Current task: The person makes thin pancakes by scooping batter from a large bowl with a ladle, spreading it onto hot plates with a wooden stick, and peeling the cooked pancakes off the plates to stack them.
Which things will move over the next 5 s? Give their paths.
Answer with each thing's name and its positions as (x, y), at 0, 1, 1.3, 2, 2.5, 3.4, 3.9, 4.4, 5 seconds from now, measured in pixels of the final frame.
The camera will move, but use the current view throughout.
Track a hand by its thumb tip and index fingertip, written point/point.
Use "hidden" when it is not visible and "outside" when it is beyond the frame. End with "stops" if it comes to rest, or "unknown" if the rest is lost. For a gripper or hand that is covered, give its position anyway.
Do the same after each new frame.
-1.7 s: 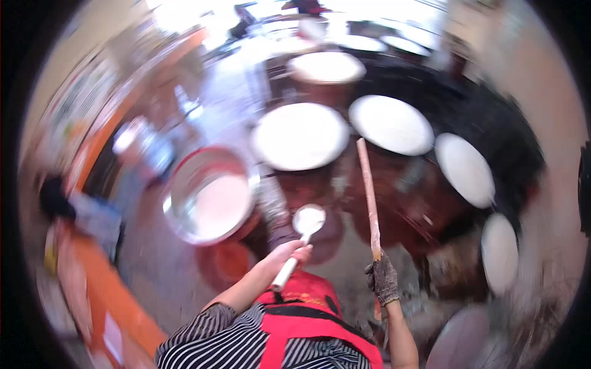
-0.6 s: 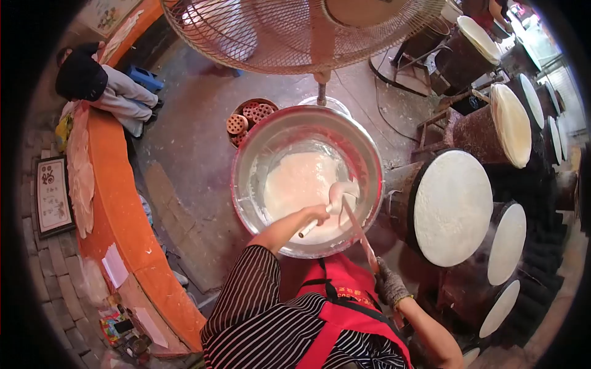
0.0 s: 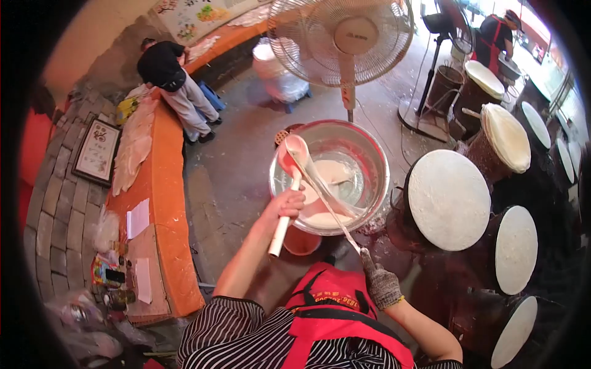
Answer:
ladle with white handle: (291, 189) (364, 161) (481, 357) outside hidden hidden outside outside outside
long flat wooden stick: (340, 224) (437, 314) outside outside outside outside outside outside outside
left hand: (298, 191)/(301, 189) (366, 173)/(361, 168) (474, 359)/(478, 355) outside unknown
right hand: (372, 276)/(368, 252) (379, 351)/(394, 351) outside outside outside outside outside outside outside

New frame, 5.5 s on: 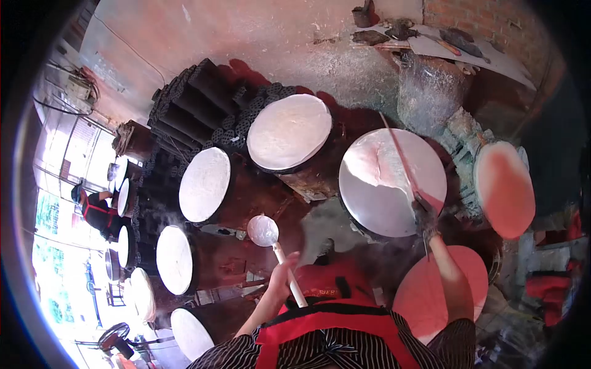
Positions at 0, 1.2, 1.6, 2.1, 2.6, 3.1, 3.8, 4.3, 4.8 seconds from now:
ladle with white handle: (279, 254) (227, 215) (235, 219) (253, 224) (289, 248) (298, 245) (312, 232) (330, 206) (272, 230)
long flat wooden stick: (407, 175) (330, 156) (338, 202) (360, 216) (409, 224) (385, 229) (384, 224) (373, 222) (360, 223)
left hand: (294, 260)/(296, 254) (232, 226)/(238, 224) (238, 228)/(244, 226) (256, 236)/(263, 232) (296, 260)/(302, 257) (302, 252)/(302, 252) (317, 232)/(316, 236) (339, 209)/(342, 212) (280, 228)/(278, 231)
right hand: (413, 208)/(412, 204) (322, 162)/(320, 162) (330, 202)/(327, 206) (354, 228)/(345, 232) (394, 250)/(392, 251) (380, 246)/(384, 241) (378, 257)/(381, 250) (374, 256)/(368, 251) (349, 267)/(357, 261)

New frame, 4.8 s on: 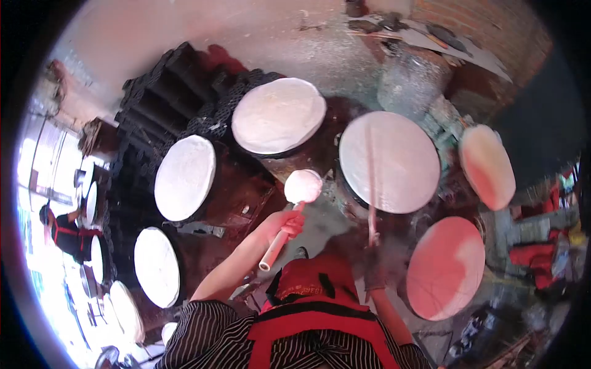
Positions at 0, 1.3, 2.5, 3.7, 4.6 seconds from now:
ladle with white handle: (290, 217) (194, 137) (272, 86) (203, 150) (211, 187)
long flat wooden stick: (372, 203) (447, 11) (493, 183) (279, 125) (281, 127)
thin round pancake: (279, 116) (395, 49) (491, 174) stops
left hand: (299, 213)/(297, 217) (199, 132)/(198, 135) (279, 80)/(280, 80) (209, 147)/(207, 152) (221, 182)/(222, 184)
right hand: (365, 251)/(373, 243) (429, 36)/(432, 39) (451, 178)/(458, 180) (277, 143)/(279, 138) (300, 137)/(296, 136)

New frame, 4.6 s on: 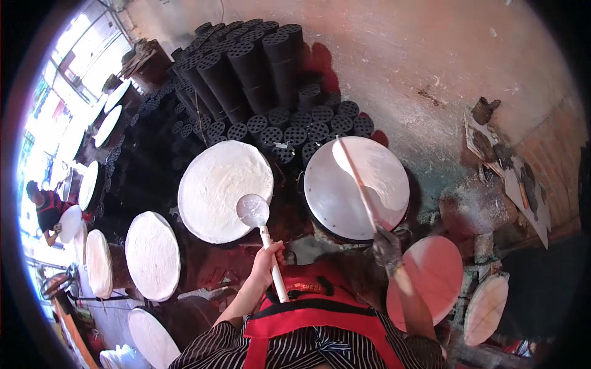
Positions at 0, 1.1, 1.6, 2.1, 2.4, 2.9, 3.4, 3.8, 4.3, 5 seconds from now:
ladle with white handle: (266, 242) (288, 294) (286, 266) (218, 277) (197, 283) (214, 288) (251, 298) (284, 300) (292, 293) (305, 257)
long flat wooden stick: (366, 203) (388, 193) (378, 224) (304, 204) (291, 201) (323, 238) (334, 243) (394, 231) (362, 239) (362, 243)
left hand: (280, 243)/(280, 245) (303, 294)/(303, 287) (299, 276)/(298, 268) (227, 288)/(231, 283) (206, 295)/(210, 291) (222, 299)/(227, 295) (259, 307)/(265, 302) (295, 308)/(299, 302) (302, 300)/(303, 298) (313, 257)/(310, 260)
right hand: (380, 229)/(375, 223) (405, 222)/(398, 218) (388, 252)/(387, 244) (299, 228)/(297, 228) (284, 209)/(278, 211) (315, 241)/(314, 241) (337, 260)/(334, 260) (389, 243)/(385, 244) (361, 254)/(367, 245) (365, 274)/(377, 265)

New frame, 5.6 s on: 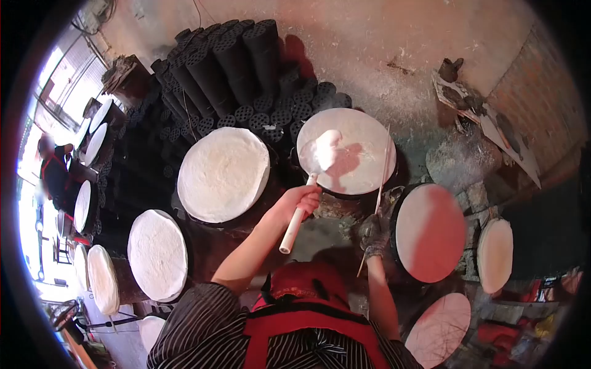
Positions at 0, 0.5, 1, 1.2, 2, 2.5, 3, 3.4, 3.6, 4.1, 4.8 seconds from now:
ladle with white handle: (308, 189) (275, 259) (337, 340) (341, 337) (326, 350) (205, 335) (188, 353) outside outside outside outside
long flat wooden stick: (379, 198) (328, 218) (389, 275) (438, 297) (462, 305) (194, 255) (170, 237) (98, 208) (85, 259) (97, 279) outside
thin round pancake: (223, 175) (223, 175) (223, 175) (223, 175) (223, 175) (223, 175) (223, 175) (180, 215) (150, 262) (108, 304) (124, 304)
left hand: (316, 187)/(314, 191) (283, 261)/(279, 262) (344, 336)/(340, 340) (346, 334)/(348, 335) (332, 345)/(331, 348) (206, 330)/(206, 331) (184, 346)/(186, 349) outside outside outside outside
right hand: (366, 227)/(357, 221) (346, 250)/(344, 241) (398, 302)/(394, 296) (424, 332)/(433, 322) (439, 336)/(452, 326) (228, 270)/(232, 262) (200, 239)/(208, 235) (126, 239)/(133, 231) (100, 275)/(102, 271) (104, 289)/(108, 292) outside

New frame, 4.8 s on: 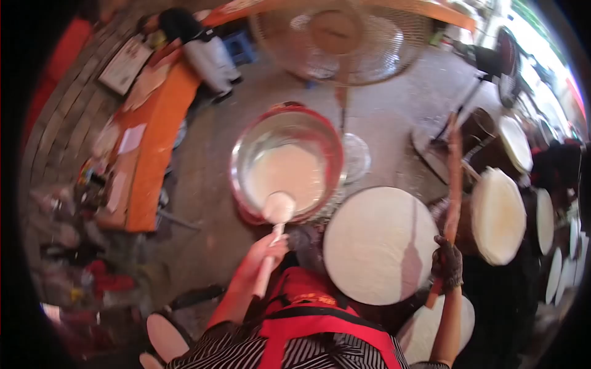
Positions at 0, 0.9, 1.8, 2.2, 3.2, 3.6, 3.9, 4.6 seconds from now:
ladle with white handle: (274, 238) (260, 162) (291, 160) (273, 162) (182, 159) (219, 220) outside outside
long flat wooden stick: (452, 212) (269, 152) (297, 182) (284, 187) (230, 205) (320, 356) outside outside
left hand: (275, 232)/(284, 236) (260, 162)/(261, 164) (292, 159)/(294, 157) (277, 166)/(278, 164) (186, 160)/(184, 161) (223, 228)/(217, 224) outside outside
right hand: (448, 240)/(440, 241) (278, 160)/(282, 161) (294, 203)/(302, 198) (285, 218)/(292, 202) (240, 248)/(234, 233) outside outside outside

